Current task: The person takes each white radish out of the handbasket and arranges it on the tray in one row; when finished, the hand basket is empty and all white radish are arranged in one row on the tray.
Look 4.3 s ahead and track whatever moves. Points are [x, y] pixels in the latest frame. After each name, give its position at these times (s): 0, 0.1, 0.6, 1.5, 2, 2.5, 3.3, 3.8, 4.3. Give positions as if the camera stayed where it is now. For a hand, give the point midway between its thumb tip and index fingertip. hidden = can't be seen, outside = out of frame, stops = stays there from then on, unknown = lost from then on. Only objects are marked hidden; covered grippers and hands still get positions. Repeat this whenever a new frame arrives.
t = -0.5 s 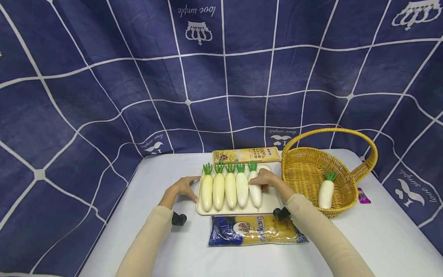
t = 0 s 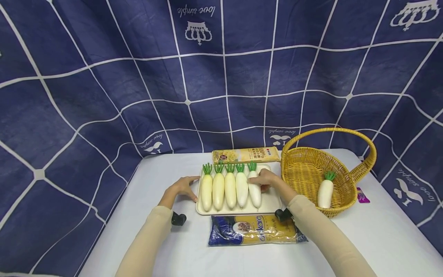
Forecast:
right hand: [252, 182] [253, 182] [261, 175] [301, 171] [324, 172] [328, 177] [325, 190] [326, 193] unknown

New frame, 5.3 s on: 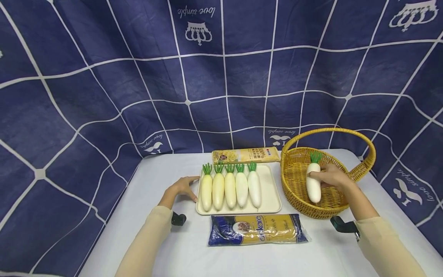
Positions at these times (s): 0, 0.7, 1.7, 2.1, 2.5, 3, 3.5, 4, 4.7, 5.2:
white radish with green top: [314, 181] [306, 186] [294, 199] [285, 197] [274, 189] [268, 182] [268, 182] [268, 185] stops
right hand: [313, 176] [304, 178] [290, 190] [279, 189] [269, 182] [265, 176] [266, 176] [266, 180] [264, 185] [263, 186]

